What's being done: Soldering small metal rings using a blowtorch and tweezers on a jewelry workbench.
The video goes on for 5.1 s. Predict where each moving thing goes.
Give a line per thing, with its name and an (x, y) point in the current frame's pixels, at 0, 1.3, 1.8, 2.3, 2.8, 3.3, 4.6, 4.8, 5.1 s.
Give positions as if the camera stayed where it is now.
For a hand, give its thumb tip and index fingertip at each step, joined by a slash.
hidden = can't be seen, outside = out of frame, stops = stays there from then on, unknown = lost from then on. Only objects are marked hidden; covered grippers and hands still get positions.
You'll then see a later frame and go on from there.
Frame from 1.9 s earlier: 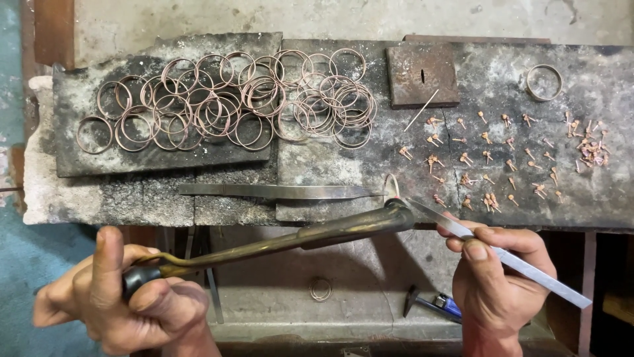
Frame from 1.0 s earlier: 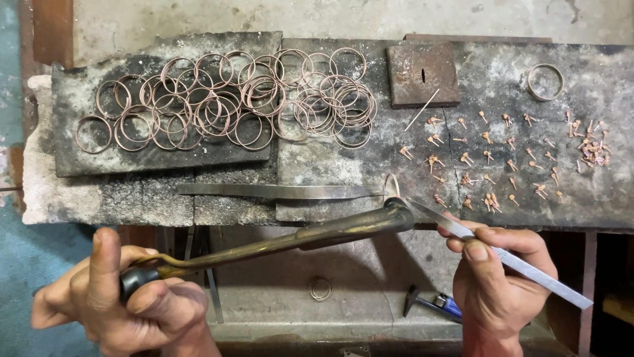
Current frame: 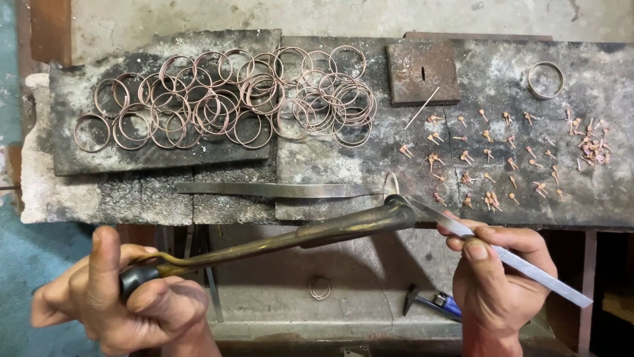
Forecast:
brass blowtorch: (272, 243) (273, 242) (273, 242) (263, 234) (261, 233) (264, 239) (247, 226) (223, 217) (201, 197)
straight steel tweezers: (498, 252) (499, 252) (499, 251) (499, 252) (503, 252) (501, 251) (499, 256) (496, 249) (515, 242)
thin copper ring: (390, 186) (390, 186) (390, 186) (390, 186) (390, 186) (390, 186) (390, 186) (391, 193) (424, 181)
left hand: (137, 294)/(106, 232) (138, 292)/(106, 232) (138, 292)/(109, 229) (134, 289)/(94, 228) (133, 291)/(91, 230) (132, 295)/(90, 235) (120, 285)/(97, 229) (113, 283)/(82, 241) (103, 280)/(74, 239)
right hand: (475, 248)/(485, 237) (475, 248)/(487, 237) (475, 247)/(487, 236) (476, 248)/(486, 237) (486, 246)/(489, 233) (482, 246)/(489, 236) (482, 251)/(485, 238) (472, 231)/(465, 225) (489, 221)/(493, 209)

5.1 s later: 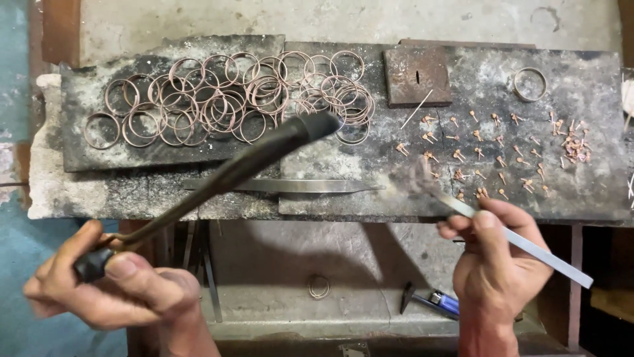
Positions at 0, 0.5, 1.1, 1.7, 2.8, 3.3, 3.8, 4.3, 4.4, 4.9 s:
brass blowtorch: (210, 188) (191, 175) (177, 179) (179, 174) (211, 181) (186, 182) (168, 181) (169, 177) (168, 180) (196, 122)
straight steel tweezers: (505, 233) (504, 243) (499, 240) (411, 273) outside (534, 84) (459, 76) (456, 77) (475, 74) (545, 220)
thin copper ring: (420, 175) (423, 181) (414, 181) (348, 267) hidden outside stops
left hand: (120, 263)/(89, 227) (113, 263)/(82, 227) (104, 275)/(78, 258) (105, 267)/(74, 244) (118, 259)/(97, 234) (101, 260)/(79, 238) (83, 264)/(65, 239) (85, 265)/(64, 237) (81, 262)/(61, 237) (134, 231)/(89, 207)
right hand: (481, 214)/(484, 203) (481, 223)/(485, 216) (476, 220)/(481, 213) (387, 273)/(384, 267) outside (462, 96)/(469, 70) (402, 87)/(408, 68) (404, 88)/(403, 71) (419, 90)/(420, 65) (475, 214)/(478, 179)

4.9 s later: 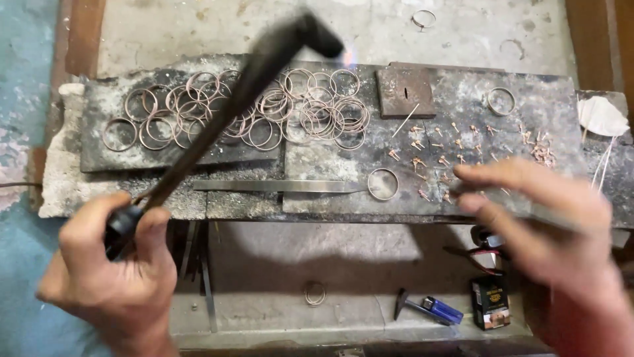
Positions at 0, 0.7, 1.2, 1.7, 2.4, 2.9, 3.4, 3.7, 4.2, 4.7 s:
brass blowtorch: (218, 124) (401, 122) (400, 114) (402, 125) (256, 127) (252, 216) (278, 221) stops
straight steel tweezers: (520, 208) (459, 250) (448, 234) (456, 240) (493, 184) (479, 230) (464, 229) stops
cross-locking steel tweezers: (283, 185) (318, 187) (313, 188) (312, 188) (292, 186) stops
thin solder wire: (405, 120) (405, 120) (405, 120) (405, 120) (405, 120) (407, 169) hidden hidden hidden hidden
left hand: (160, 217)/(117, 197) (316, 199)/(314, 180) (308, 196)/(312, 173) (317, 199)/(316, 175) (209, 223)/(161, 209) (154, 260)/(121, 226) (175, 266)/(145, 215) (171, 267)/(143, 212) (172, 265)/(141, 211) (169, 260)/(139, 207)
right hand: (462, 207)/(463, 176) (424, 238)/(426, 227) (452, 234)/(447, 221) (465, 239)/(454, 229) (467, 168)/(469, 162) (470, 231)/(475, 216) (453, 234)/(462, 221) stops

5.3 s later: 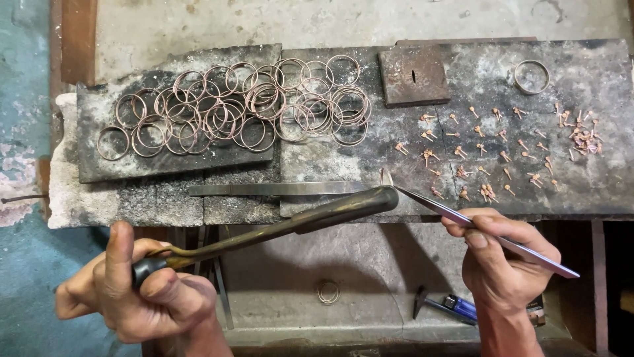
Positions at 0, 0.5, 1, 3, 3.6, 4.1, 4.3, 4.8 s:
brass blowtorch: (270, 231) (271, 230) (270, 228) (213, 202) (211, 219) (211, 220) (216, 223) (254, 233)
straight steel tweezers: (485, 231) (488, 232) (487, 230) (537, 266) (503, 222) (492, 246) (473, 242) (512, 247)
small copper prong setting: hidden hidden hidden (432, 192) hidden hidden hidden (410, 187)
left hand: (149, 280)/(120, 224) (151, 277)/(124, 220) (151, 277)/(124, 221) (113, 285)/(97, 248) (107, 285)/(75, 241) (108, 286)/(77, 241) (113, 291)/(80, 241) (140, 282)/(115, 233)
right hand: (473, 238)/(483, 224) (472, 240)/(482, 224) (469, 236)/(478, 223) (505, 251)/(513, 246) (462, 223)/(467, 208) (487, 243)/(487, 230) (470, 239)/(467, 227) (504, 248)/(507, 233)

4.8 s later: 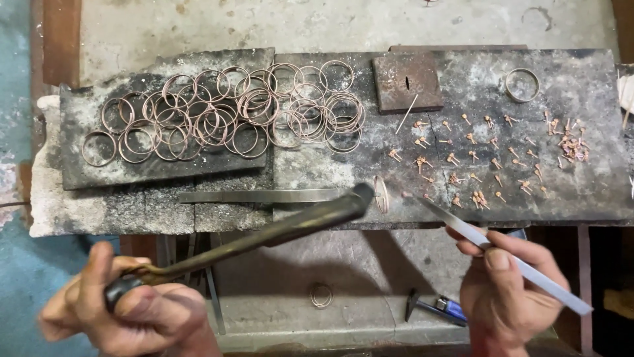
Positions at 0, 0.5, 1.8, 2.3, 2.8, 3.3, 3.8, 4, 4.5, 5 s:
brass blowtorch: (246, 244) (269, 252) (268, 254) (270, 252) (271, 252) (269, 252) (270, 255) stops
straight steel tweezers: (502, 254) (499, 248) (486, 252) stops
small copper prong setting: (406, 194) (406, 194) hidden hidden hidden hidden hidden (386, 200) stops
left hand: (127, 299)/(100, 247) (149, 298)/(121, 243) (133, 305)/(105, 248) (135, 303)/(109, 246) (138, 301)/(110, 245) (139, 304)/(107, 247) stops
right hand: (495, 255)/(498, 240) (483, 243)/(487, 231) (466, 249)/(473, 236) stops

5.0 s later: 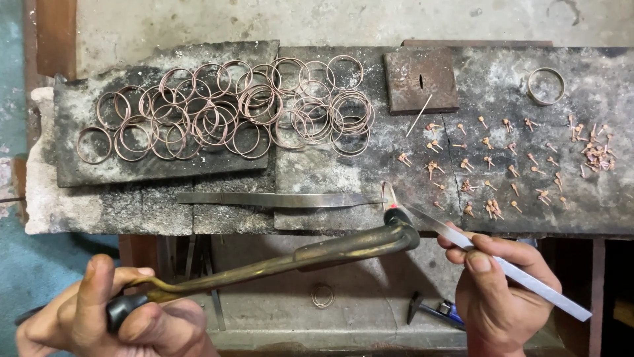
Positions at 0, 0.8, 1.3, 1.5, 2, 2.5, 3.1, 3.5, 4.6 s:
brass blowtorch: (269, 266) (217, 249) (212, 226) (199, 172) (384, 104) (394, 105) (396, 115) (399, 115) (398, 122)
straight steel tweezers: (496, 261) (496, 260) (502, 264) (486, 277) (470, 263) (451, 276) (491, 275) (484, 244) (483, 246)
thin copper ring: (388, 195) (388, 195) (388, 195) (388, 195) (388, 195) (386, 186) (384, 199) (386, 200) (385, 211)
left hand: (132, 318)/(98, 257) (93, 334)/(44, 277) (96, 313)/(29, 269) (110, 262)/(72, 233) (316, 234)/(288, 192) (302, 220)/(293, 193) (305, 213)/(294, 190) stops
right hand: (477, 258)/(484, 244) (477, 259)/(483, 245) (482, 255)/(486, 231) (440, 251)/(451, 241) (427, 239)/(438, 230) (430, 252)/(442, 243) (473, 258)/(473, 246) (459, 230)/(452, 218) (460, 236)/(453, 225)

